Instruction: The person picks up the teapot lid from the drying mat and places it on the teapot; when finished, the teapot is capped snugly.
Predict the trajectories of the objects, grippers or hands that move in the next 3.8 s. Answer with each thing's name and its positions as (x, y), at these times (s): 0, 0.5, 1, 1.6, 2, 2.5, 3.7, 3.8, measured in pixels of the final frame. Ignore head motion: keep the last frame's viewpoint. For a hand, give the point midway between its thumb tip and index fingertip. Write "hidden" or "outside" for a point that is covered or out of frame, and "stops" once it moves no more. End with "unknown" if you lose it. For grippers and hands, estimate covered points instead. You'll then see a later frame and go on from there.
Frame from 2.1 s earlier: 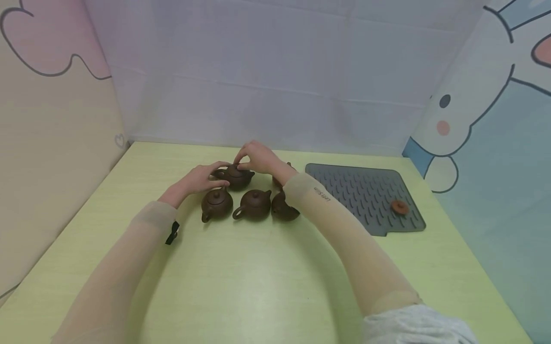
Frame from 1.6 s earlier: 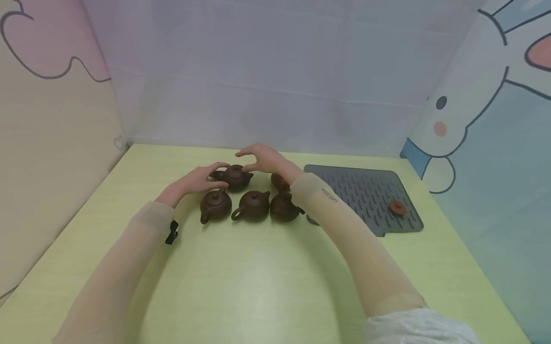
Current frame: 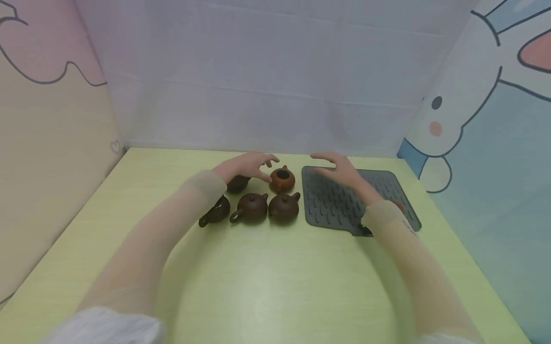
red-orange teapot lid: (398, 205) (398, 205) (398, 205) (398, 205) (394, 206) (395, 206) (363, 171) (359, 168)

